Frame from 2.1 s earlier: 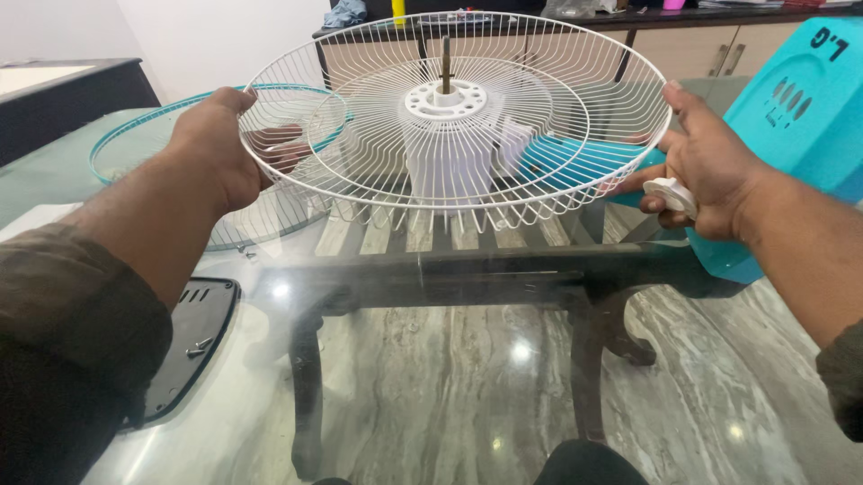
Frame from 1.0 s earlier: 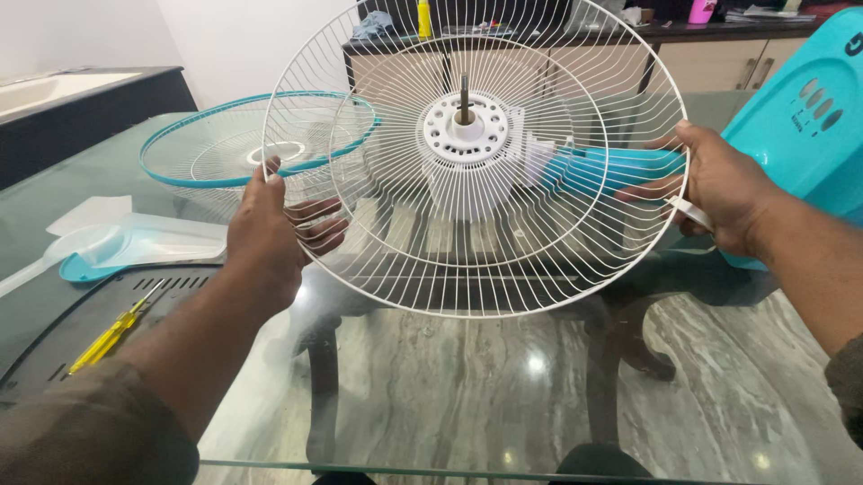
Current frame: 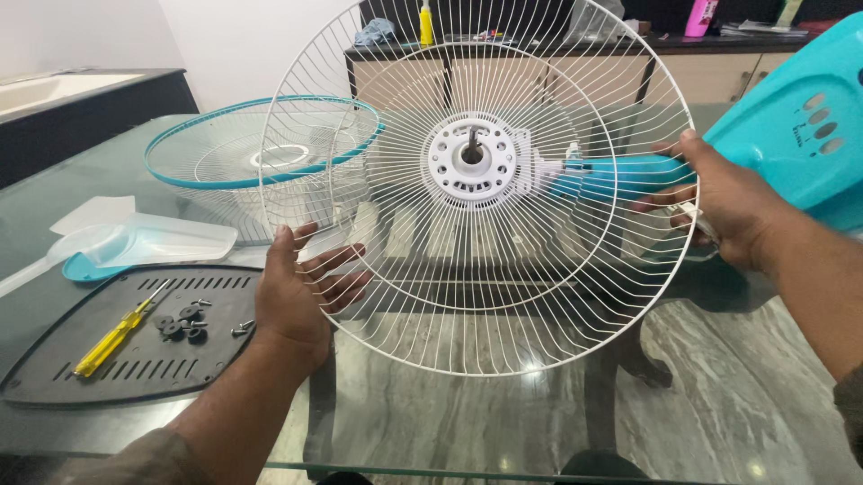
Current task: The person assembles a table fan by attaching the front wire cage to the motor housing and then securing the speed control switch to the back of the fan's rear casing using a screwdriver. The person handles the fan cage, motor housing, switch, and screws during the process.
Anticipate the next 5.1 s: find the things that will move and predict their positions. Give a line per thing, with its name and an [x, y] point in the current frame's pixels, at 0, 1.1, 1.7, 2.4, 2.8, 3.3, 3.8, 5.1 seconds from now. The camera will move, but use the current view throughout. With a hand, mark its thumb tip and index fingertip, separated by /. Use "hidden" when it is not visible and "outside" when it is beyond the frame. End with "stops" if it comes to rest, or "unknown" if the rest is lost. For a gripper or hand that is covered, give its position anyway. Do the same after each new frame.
teal table fan body with motor: [661, 175] [654, 178] [661, 175] [665, 174] [687, 173] [704, 169] [682, 177] [678, 178]
white plastic lock nut: [699, 220] hidden [720, 211] [749, 129] [553, 165] [512, 130] [486, 141] [480, 152]
left hand: [279, 231]/[322, 226] [290, 228]/[317, 223] [297, 226]/[320, 218] [293, 230]/[308, 228] [295, 223]/[304, 228] [292, 226]/[299, 229] [292, 227]/[302, 229] [293, 226]/[306, 232]
right hand: [689, 138]/[647, 158] [694, 131]/[690, 112] [702, 129]/[680, 149] [698, 121]/[731, 101] [551, 183]/[561, 138] [515, 137]/[511, 101] [464, 162]/[468, 122] [476, 184]/[502, 138]

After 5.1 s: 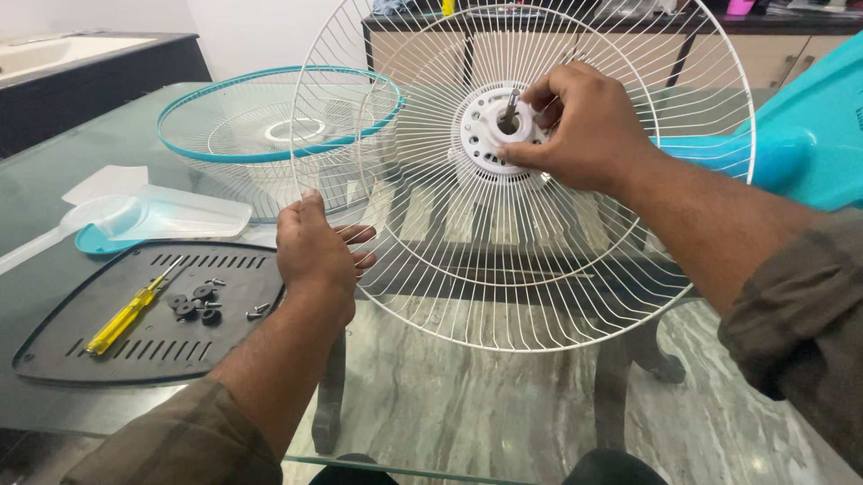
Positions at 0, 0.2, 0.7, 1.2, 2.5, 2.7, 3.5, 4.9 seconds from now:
right hand: [504, 158]/[535, 109] [500, 155]/[536, 108] [500, 157]/[509, 105] [497, 149]/[526, 100] [503, 160]/[527, 99] [498, 150]/[518, 97] [491, 168]/[547, 142] [501, 178]/[539, 131]

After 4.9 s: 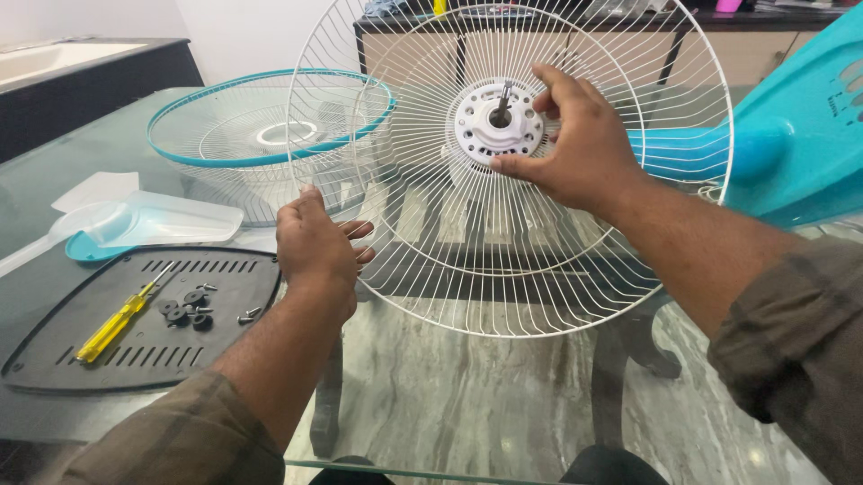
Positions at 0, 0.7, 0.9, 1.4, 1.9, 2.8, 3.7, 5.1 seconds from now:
teal table fan body with motor: [709, 151] [762, 110] [768, 94] [751, 117] [707, 142] [696, 143] [687, 148] [690, 149]
left hand: [306, 190]/[321, 201] [308, 195]/[324, 207] [310, 197]/[326, 208] [308, 198]/[330, 207] [307, 200]/[347, 209] [333, 203]/[353, 204] [341, 205]/[358, 206] [342, 208]/[356, 208]
right hand: [493, 178]/[529, 130] [513, 149]/[482, 88] [495, 156]/[507, 88] [501, 157]/[500, 103] [484, 167]/[519, 95] [468, 157]/[487, 175] [487, 146]/[534, 145] [479, 151]/[536, 140]

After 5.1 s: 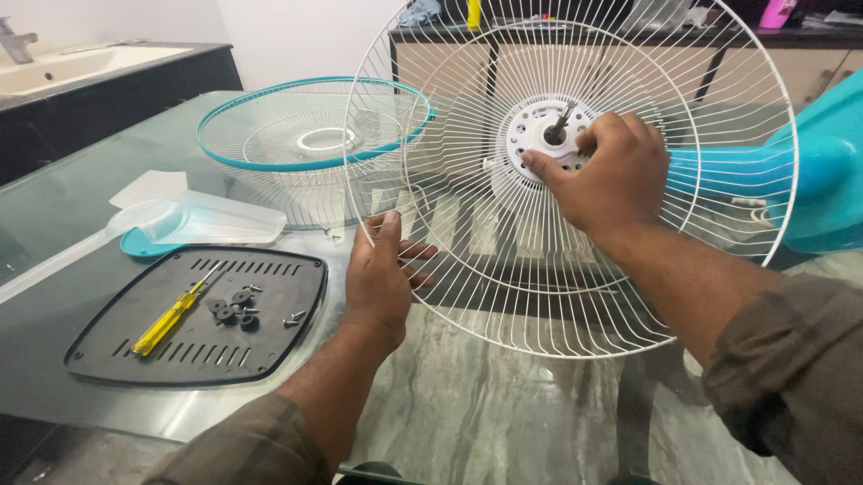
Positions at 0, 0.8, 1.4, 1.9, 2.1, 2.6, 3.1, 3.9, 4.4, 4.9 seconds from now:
teal table fan body with motor: [755, 170] [816, 116] [796, 138] [751, 168] [751, 166] [797, 146] [704, 168] [801, 142] [775, 156] [760, 158]
left hand: [389, 214]/[399, 214] [389, 216]/[399, 214] [388, 214]/[398, 213] [387, 214]/[396, 213] [387, 213]/[398, 211] [389, 211]/[399, 211] [388, 209]/[398, 210] [388, 213]/[397, 214] [383, 214]/[393, 214] [364, 98]/[362, 135]
right hand: [526, 163]/[585, 154] [576, 161]/[548, 105] [554, 172]/[580, 124] [520, 161]/[580, 142] [521, 162]/[579, 145] [535, 167]/[542, 101] [556, 160]/[532, 114] [535, 165]/[545, 106] [530, 156]/[556, 109] [524, 162]/[547, 111]

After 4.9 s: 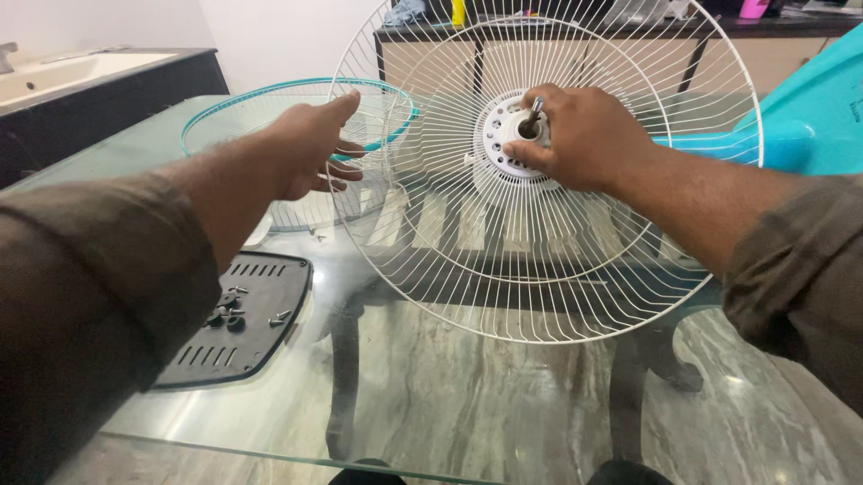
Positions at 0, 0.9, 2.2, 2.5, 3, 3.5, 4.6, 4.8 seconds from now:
white wire fan cage: [533, 143] [531, 144] [535, 140] [536, 134] [541, 132] [522, 111] [535, 103] [539, 97]
teal table fan body with motor: [748, 148] [775, 126] [842, 128] [764, 153] [754, 148] [747, 156] [756, 163] [758, 170]
white plastic lock nut: [526, 129] [527, 131] [536, 125] [536, 125] [535, 118] [523, 98] [529, 91] [538, 86]
left hand: [350, 97]/[350, 134] [347, 101]/[362, 123] [348, 104]/[352, 133] [355, 154]/[355, 167] [371, 214]/[390, 225] [375, 143]/[367, 166] [468, 160]/[432, 166] [453, 143]/[413, 156]
right hand: [512, 157]/[535, 106] [524, 169]/[549, 99] [650, 156]/[675, 108] outside outside outside [846, 139]/outside [839, 140]/outside

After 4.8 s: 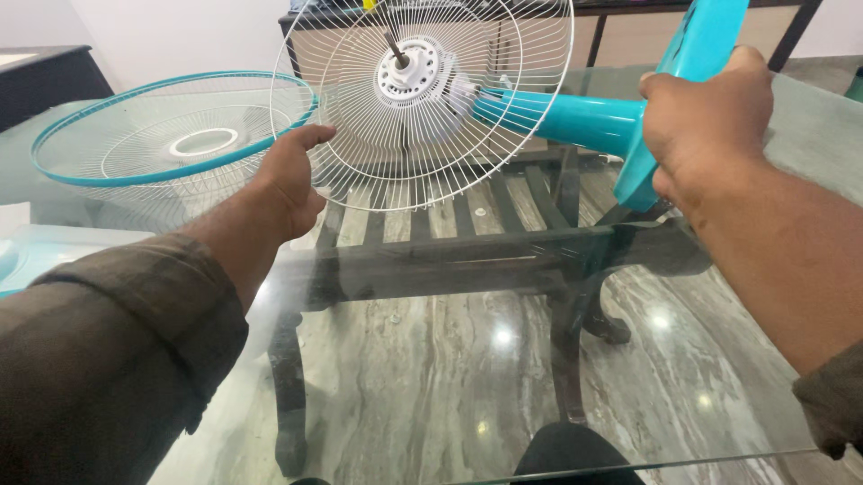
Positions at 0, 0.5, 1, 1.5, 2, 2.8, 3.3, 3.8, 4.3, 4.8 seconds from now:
white wire fan cage: [415, 75] [417, 69] [417, 76] [424, 73] [424, 68] [407, 72] [396, 72] [383, 47] [492, 3] [494, 3]
teal table fan body with motor: [601, 124] [593, 131] [593, 133] [601, 128] [580, 135] [544, 131] [537, 125] [525, 126] [447, 133] [461, 133]
white plastic lock nut: [403, 63] [405, 55] [404, 63] [409, 59] [410, 52] [415, 46] [410, 51] hidden hidden hidden
left hand: [334, 128]/[304, 147] [320, 129]/[326, 132] [363, 174]/[322, 152] [481, 252]/[426, 184] [445, 256]/[398, 182] [386, 87]/[405, 89] [437, 117]/[444, 99] [435, 70]/[443, 80] [340, 39]/[358, 77] [363, 74]/[371, 54]
right hand: [653, 89]/[707, 77] [634, 60]/[669, 62] [722, 17]/[693, 54] [729, 121]/[712, 65] [690, 88]/[705, 93] [620, 150]/[620, 162] [615, 129]/[604, 144] [592, 167]/[591, 175] [510, 223]/[536, 223] [518, 204]/[531, 222]

